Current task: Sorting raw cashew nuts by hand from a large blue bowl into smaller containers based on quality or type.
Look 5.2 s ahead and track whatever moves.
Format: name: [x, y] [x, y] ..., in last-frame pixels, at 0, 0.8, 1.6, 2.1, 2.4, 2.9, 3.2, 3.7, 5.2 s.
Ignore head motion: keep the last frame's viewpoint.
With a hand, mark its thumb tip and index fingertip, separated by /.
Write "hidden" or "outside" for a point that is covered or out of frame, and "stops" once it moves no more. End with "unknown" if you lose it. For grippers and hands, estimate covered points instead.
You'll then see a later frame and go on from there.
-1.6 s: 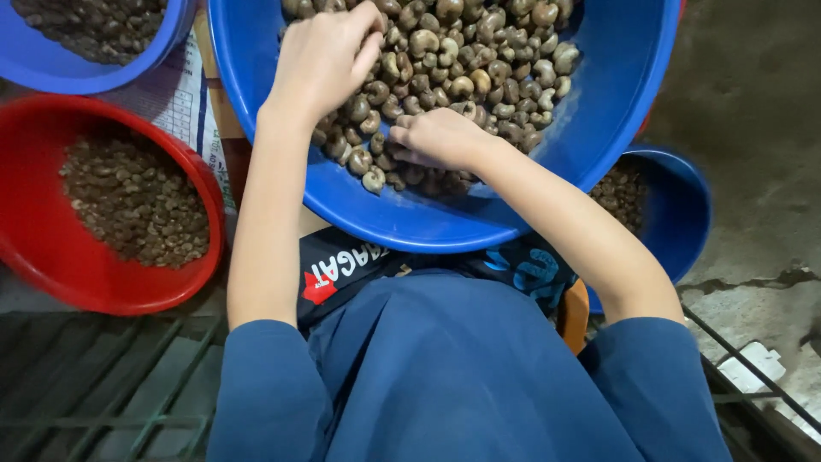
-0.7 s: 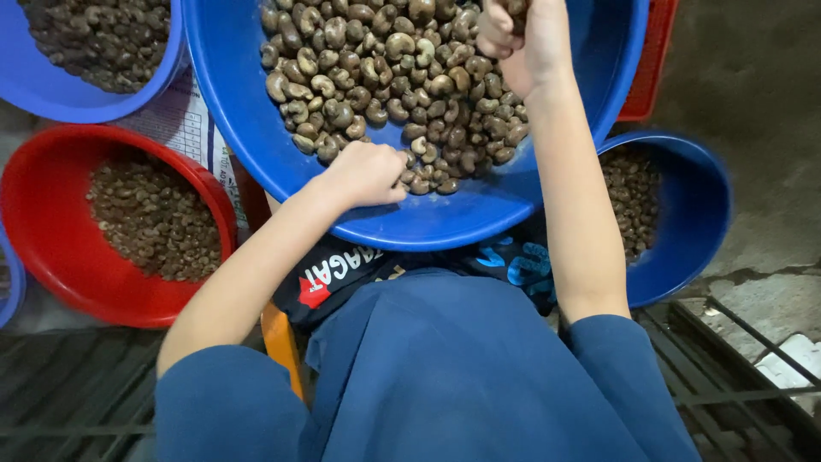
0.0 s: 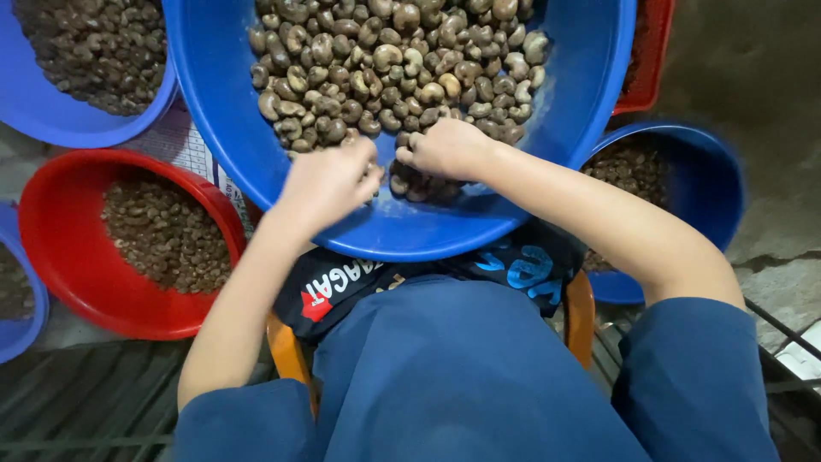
left hand: [376, 169]/[362, 164] [395, 174]/[380, 178] [452, 164]/[443, 145] [586, 161]/[587, 131] [524, 178]/[556, 159] unknown
right hand: [416, 149]/[411, 149] [402, 144]/[411, 149] [664, 75]/[709, 42] [605, 117]/[577, 98] [577, 117]/[563, 106] outside [397, 38]/outside [369, 119]/[354, 73] [403, 116]/[389, 98]

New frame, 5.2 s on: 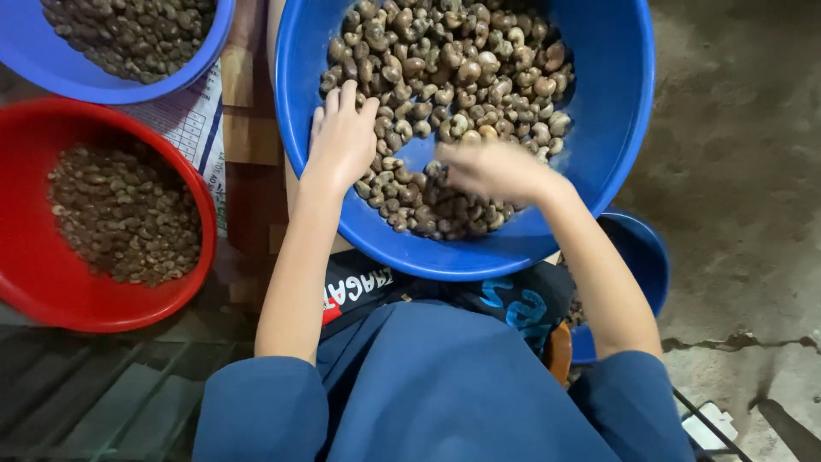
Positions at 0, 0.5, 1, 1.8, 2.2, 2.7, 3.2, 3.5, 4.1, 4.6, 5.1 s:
left hand: [366, 129]/[370, 112] [376, 148]/[375, 118] [393, 175]/[390, 147] [409, 110]/[393, 61] [472, 235]/[467, 196] [386, 139]/[382, 101] [377, 147]/[369, 125] [394, 172]/[391, 131] [451, 210]/[452, 206] [443, 152]/[452, 140] [436, 204]/[438, 188]
right hand: [451, 180]/[440, 162] [418, 233]/[410, 203] [423, 104]/[431, 96] [485, 56]/[475, 43] [493, 44]/[500, 6] [438, 164]/[401, 121] [465, 128]/[446, 99] [500, 110]/[478, 78] [470, 225]/[445, 190] [467, 208]/[441, 190] [539, 101]/[526, 59]

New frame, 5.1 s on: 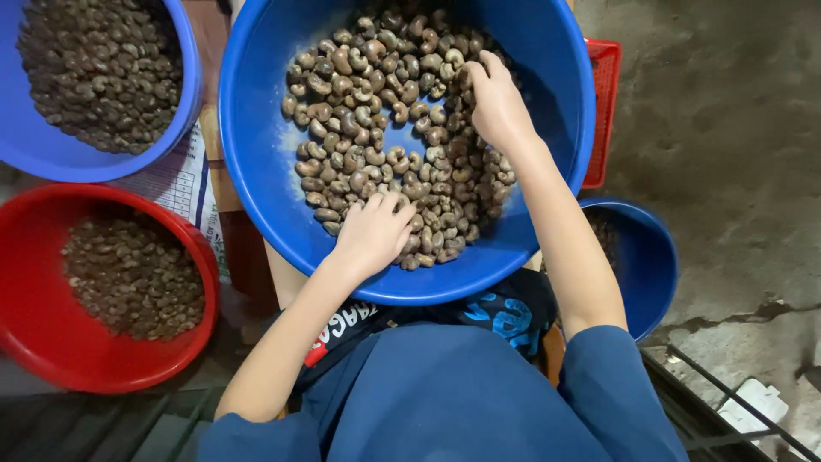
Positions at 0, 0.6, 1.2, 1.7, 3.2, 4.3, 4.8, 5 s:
left hand: [405, 224]/[405, 207] [433, 102]/[439, 91] [361, 83]/[356, 50] [415, 171]/[423, 162] [346, 62]/[346, 53] [400, 127]/[397, 123] [407, 125]/[399, 142] [378, 85]/[388, 89]
right hand: [489, 107]/[469, 69] [471, 117]/[471, 104] [457, 100]/[469, 90] [451, 97]/[458, 89] [474, 51]/[469, 48] [497, 51]/[495, 32] [461, 142]/[447, 123] [447, 156]/[453, 133]

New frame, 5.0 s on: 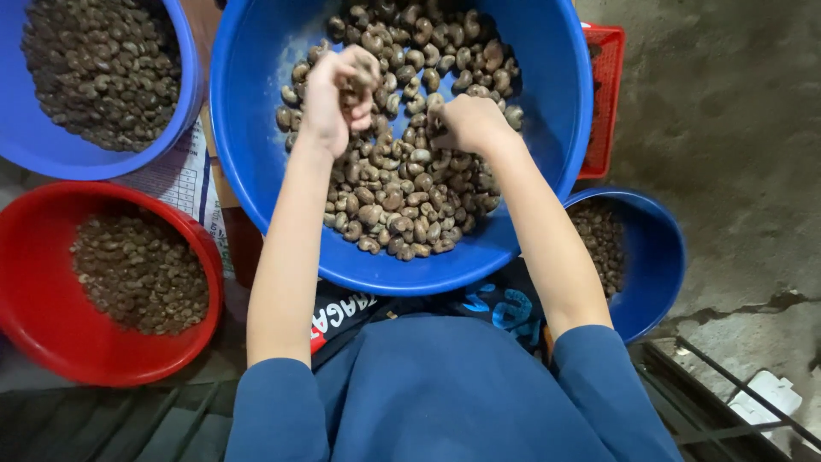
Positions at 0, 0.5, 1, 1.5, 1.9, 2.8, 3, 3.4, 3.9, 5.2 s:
handful of raw cashew nuts: [353, 90] [324, 92] [331, 94] [340, 108] hidden hidden hidden hidden hidden [341, 160]
left hand: [362, 73]/[372, 77] [316, 39]/[322, 74] [322, 47]/[336, 77] [337, 52]/[343, 85] [384, 217]/[355, 230] [348, 145]/[360, 142] [337, 176]/[347, 173] [342, 207]/[333, 210] [341, 181]/[343, 172] [353, 130]/[366, 145]
right hand: [441, 144]/[447, 120] [406, 249]/[409, 257] [377, 78]/[373, 74] [420, 249]/[425, 253] [371, 94]/[370, 99] [397, 217]/[395, 211] [399, 219]/[404, 216] [404, 132]/[414, 138] [486, 45]/[507, 9] [438, 191]/[439, 196]

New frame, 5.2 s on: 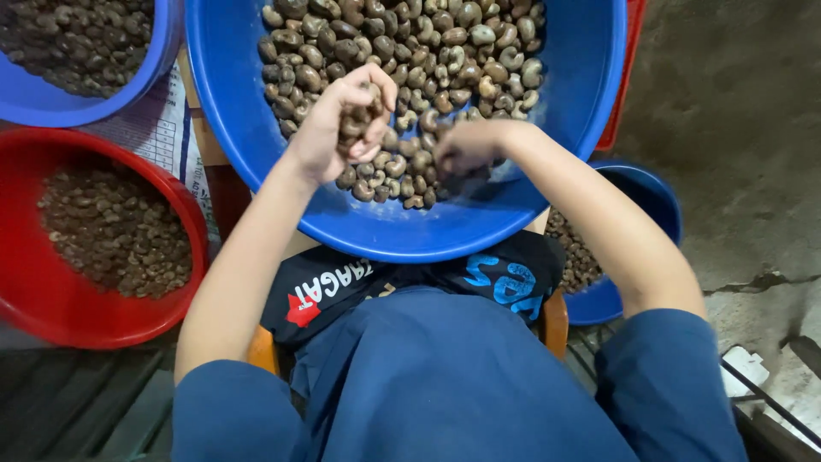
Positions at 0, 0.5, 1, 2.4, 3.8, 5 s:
handful of raw cashew nuts: [358, 121] [546, 113] [660, 109] hidden hidden hidden
left hand: [374, 88]/[386, 106] [637, 67]/[629, 63] [528, 125]/[526, 115] [331, 167]/[310, 153] [343, 119]/[339, 123] [347, 146]/[343, 147]
right hand: [448, 166]/[449, 171] [598, 69]/[581, 48] [702, 106]/[682, 90] [403, 226]/[391, 214] [466, 83]/[463, 74] [396, 67]/[398, 90]

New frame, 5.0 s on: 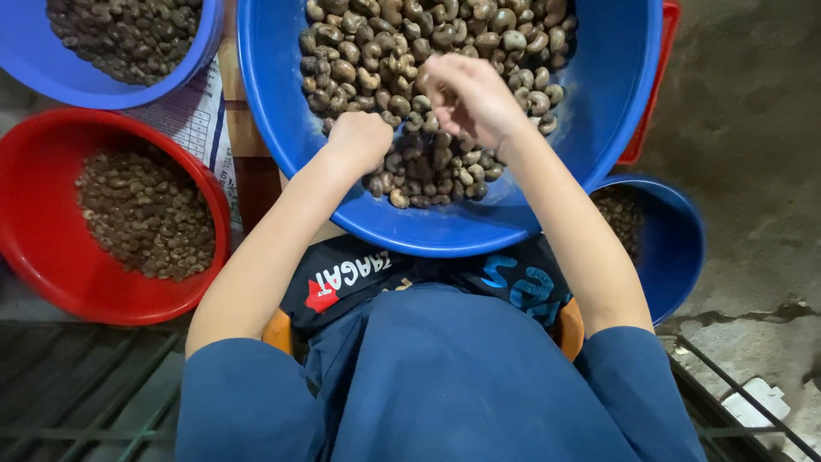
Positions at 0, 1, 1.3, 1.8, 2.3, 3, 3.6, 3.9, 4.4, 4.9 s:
left hand: [371, 143]/[367, 144] [482, 40]/[492, 64] [769, 128]/[761, 115] [372, 78]/[363, 38] [479, 208]/[469, 177] [345, 95]/[342, 83] [358, 122]/[355, 128] [364, 112]/[356, 122] [367, 137]/[358, 128] [386, 98]/[381, 129]
right hand: [431, 66]/[431, 89] [529, 76]/[535, 75] [661, 85]/[648, 85] [715, 95]/[688, 84] [397, 42]/outside [421, 176]/[391, 158] [401, 140]/[388, 104] [417, 197]/[402, 172] [403, 205]/[403, 169] [466, 81]/[469, 59]

